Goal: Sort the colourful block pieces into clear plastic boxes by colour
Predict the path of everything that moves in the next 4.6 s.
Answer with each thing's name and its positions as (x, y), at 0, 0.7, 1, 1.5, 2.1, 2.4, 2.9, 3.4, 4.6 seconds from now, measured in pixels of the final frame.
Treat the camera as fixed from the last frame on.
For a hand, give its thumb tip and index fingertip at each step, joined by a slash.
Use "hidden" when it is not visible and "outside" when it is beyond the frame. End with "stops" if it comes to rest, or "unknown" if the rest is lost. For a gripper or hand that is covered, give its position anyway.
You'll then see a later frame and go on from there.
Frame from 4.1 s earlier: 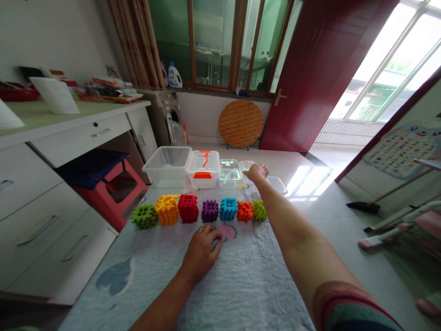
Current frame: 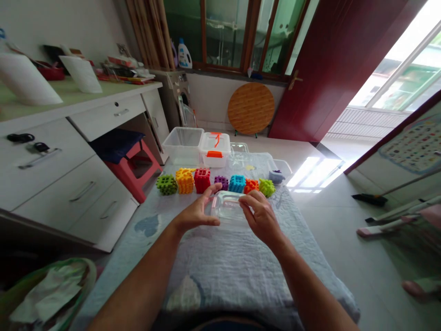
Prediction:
small clear plastic box with pink latches: (229, 209) (234, 218) (233, 218) (233, 218) (231, 217) (231, 218) (226, 219) (227, 219) (230, 219)
clear lid with pink handle: (229, 200) (234, 210) (233, 212) (232, 212) (231, 212) (230, 212) (226, 213) (248, 205) (278, 225)
left hand: (220, 222)/(221, 185) (220, 204)/(216, 211) (217, 205)/(220, 206) (216, 209)/(217, 200) (213, 205)/(215, 200) (212, 204)/(216, 202) (221, 244)/(214, 192) (221, 238)/(217, 194) (213, 220)/(216, 201)
right hand: (241, 204)/(235, 206) (249, 205)/(250, 207) (252, 204)/(249, 208) (250, 205)/(246, 209) (249, 205)/(245, 208) (249, 205)/(244, 209) (230, 241)/(226, 194) (251, 229)/(249, 191) (267, 196)/(260, 176)

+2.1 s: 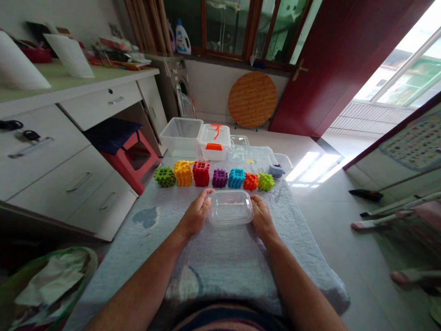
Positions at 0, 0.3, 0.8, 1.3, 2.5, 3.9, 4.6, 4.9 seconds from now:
clear lid with pink handle: (230, 205) (230, 206) (225, 206) (249, 199) (279, 221) stops
stack of lime green block pieces: (266, 178) (266, 178) (266, 178) (266, 178) (265, 179) (225, 211) (222, 218) (222, 217)
left hand: (212, 198)/(215, 193) (211, 197)/(215, 195) (220, 237)/(214, 185) (220, 230)/(217, 187) (212, 213)/(216, 194) (213, 213)/(218, 195) (213, 214)/(218, 195) (212, 208)/(215, 195)
right hand: (249, 198)/(244, 201) (249, 199)/(244, 202) (229, 233)/(226, 188) (250, 222)/(249, 184) (266, 190)/(261, 170) (227, 222)/(219, 210) (232, 207)/(223, 209) (233, 211)/(225, 211)

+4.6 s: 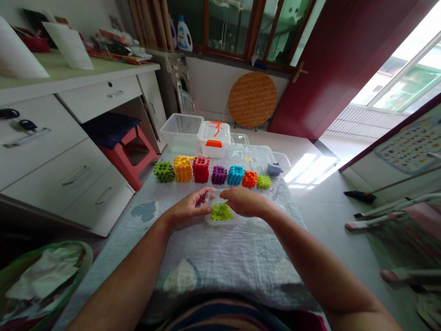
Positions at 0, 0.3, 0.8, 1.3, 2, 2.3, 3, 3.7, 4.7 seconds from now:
stack of lime green block pieces: (264, 182) (264, 182) (264, 182) (263, 182) (266, 183) (244, 208) (236, 217) stops
left hand: (212, 209)/(217, 191) (211, 203)/(214, 190) (212, 201)/(214, 190) (214, 200)/(209, 188) (214, 205)/(214, 196) (218, 192)/(213, 182) (217, 193)/(215, 184) stops
right hand: (230, 202)/(222, 204) (231, 206)/(223, 207) (231, 205)/(223, 204) (266, 188)/(260, 175) (267, 192)/(262, 180) (250, 217)/(234, 202) (246, 225)/(233, 217) (241, 222)/(236, 221) (240, 220)/(228, 212)

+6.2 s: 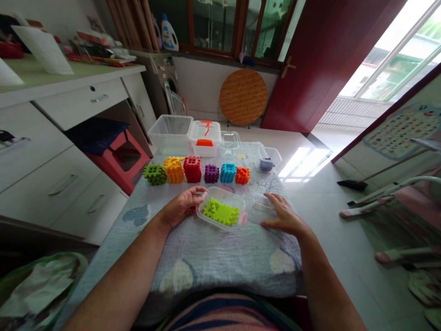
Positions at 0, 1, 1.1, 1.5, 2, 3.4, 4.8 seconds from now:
small clear plastic box with pink latches: (222, 210) (216, 212) (216, 213) (221, 213) (222, 212) (224, 213) (276, 179)
clear lid with pink handle: (263, 212) (218, 205) (219, 206) (222, 208) (224, 207) (224, 209) (277, 175)
stack of lime green block pieces: (212, 209) (211, 211) (211, 211) (211, 211) (211, 211) (215, 212) (271, 177)
stack of lime green block pieces: (229, 215) (227, 215) (227, 215) (227, 215) (227, 215) (232, 217) (275, 184)
left hand: (206, 198)/(207, 192) (201, 203)/(207, 195) (202, 203)/(208, 196) (207, 201)/(206, 201) (207, 202)/(192, 206) (209, 196)/(210, 191) (215, 201)/(215, 198)
right hand: (264, 222)/(263, 195) (215, 229)/(222, 196) (215, 229)/(222, 196) (225, 232)/(238, 188) (233, 229)/(244, 200) (242, 212)/(239, 216) (281, 186)/(282, 191)

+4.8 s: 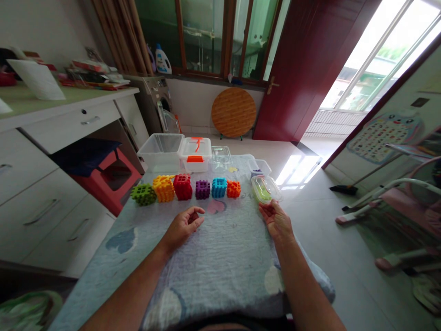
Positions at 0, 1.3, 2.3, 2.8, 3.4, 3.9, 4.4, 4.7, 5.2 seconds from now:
clear hinged clamshell container: (221, 156) (221, 156) (234, 148) (219, 203) (210, 227) (214, 234) (208, 233) (201, 229) (203, 229)
left hand: (205, 219)/(205, 215) (213, 208)/(213, 207) (218, 165)/(215, 161) (189, 196)/(188, 192) (162, 232)/(159, 224) (166, 237)/(163, 224) (176, 228)/(175, 218) (174, 201)/(179, 202) (182, 208)/(185, 205)
right hand: (271, 198)/(272, 203) (230, 163)/(231, 163) (247, 157)/(252, 157) (248, 204)/(250, 203) (272, 212)/(270, 208) (282, 255)/(271, 246) (259, 250)/(258, 254) (258, 230)/(255, 227) (232, 198)/(231, 181)

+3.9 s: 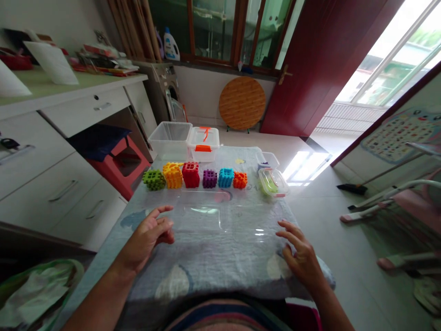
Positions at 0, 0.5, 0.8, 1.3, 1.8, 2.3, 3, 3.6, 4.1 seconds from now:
clear hinged clamshell container: (220, 221) (214, 219) (208, 215) (210, 215) (210, 216) (208, 220) stops
stack of orange block pieces: (240, 177) (240, 177) (240, 177) (238, 177) (240, 177) (213, 202) (200, 219) stops
left hand: (176, 219)/(173, 208) (185, 212)/(183, 203) (184, 187)/(187, 189) (191, 194)/(193, 192) (192, 195)/(193, 193) (192, 197)/(194, 193) stops
right hand: (286, 245)/(276, 236) (263, 239)/(262, 243) (263, 220)/(261, 217) (238, 189)/(238, 172) (240, 184)/(241, 177) (215, 216)/(210, 202) (199, 230)/(202, 215) (238, 188)/(238, 178) (243, 186)/(243, 180)

